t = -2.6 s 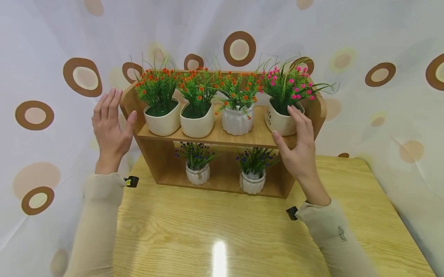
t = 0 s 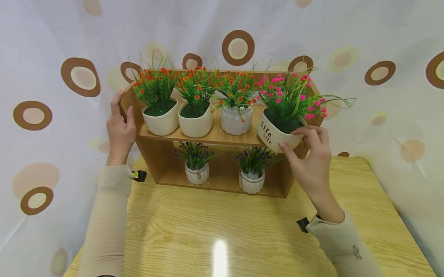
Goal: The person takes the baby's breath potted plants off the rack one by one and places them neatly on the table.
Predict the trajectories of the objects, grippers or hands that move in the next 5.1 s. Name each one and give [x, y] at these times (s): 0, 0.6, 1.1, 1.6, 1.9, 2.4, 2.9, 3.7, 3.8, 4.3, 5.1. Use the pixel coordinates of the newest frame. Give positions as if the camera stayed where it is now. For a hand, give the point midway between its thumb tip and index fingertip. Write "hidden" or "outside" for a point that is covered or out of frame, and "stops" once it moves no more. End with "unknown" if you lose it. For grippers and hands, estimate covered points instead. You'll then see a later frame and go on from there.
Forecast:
pink flowers in white lettered pot: [284, 119] [305, 141] [328, 155] [343, 157] [336, 155] [327, 160] [320, 166] [317, 170] stops
right hand: [290, 140] [311, 163] [333, 176] [348, 177] [341, 174] [332, 173] [326, 177] [323, 182] [322, 183] [322, 183] [333, 165]

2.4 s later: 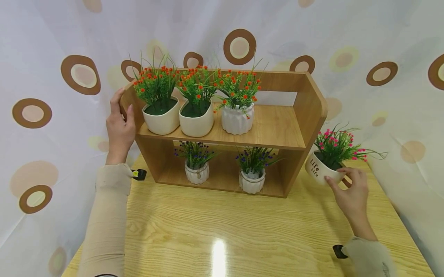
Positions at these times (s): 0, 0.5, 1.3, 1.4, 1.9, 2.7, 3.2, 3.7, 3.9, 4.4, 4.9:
pink flowers in white lettered pot: [330, 161] [322, 167] [318, 171] [317, 172] [317, 172] [322, 173] stops
right hand: [333, 174] [327, 178] [323, 183] [322, 183] [322, 183] [334, 166] [282, 137] [254, 108] [249, 107] [246, 109] [252, 108]

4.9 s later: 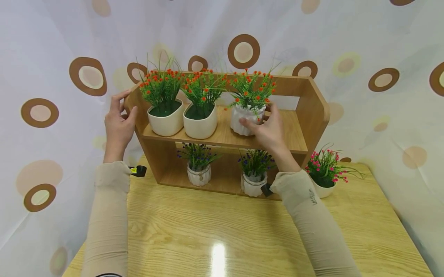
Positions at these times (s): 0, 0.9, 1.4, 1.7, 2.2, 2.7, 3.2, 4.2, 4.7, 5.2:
orange flowers in ribbed white pot: [248, 106] [267, 107] [279, 119] [287, 134] [302, 161] [330, 183] [362, 184] [370, 178] [361, 180] [357, 183]
right hand: [255, 111] [272, 110] [283, 124] [291, 136] [309, 162] [331, 181] [359, 181] [370, 179] [363, 181] [358, 183]

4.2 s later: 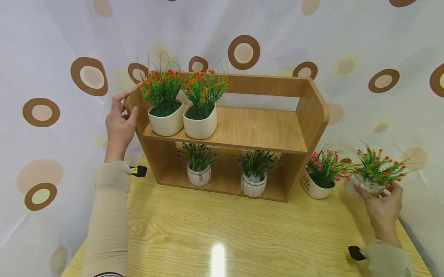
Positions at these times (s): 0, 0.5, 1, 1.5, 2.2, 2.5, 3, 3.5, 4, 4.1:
orange flowers in ribbed white pot: [368, 178] [359, 180] [354, 183] [353, 183] [353, 184] [352, 184] [357, 183] stops
right hand: [370, 180] [363, 181] [357, 184] [357, 184] [356, 185] [356, 185] [365, 179] [329, 150] [242, 118] [233, 115]

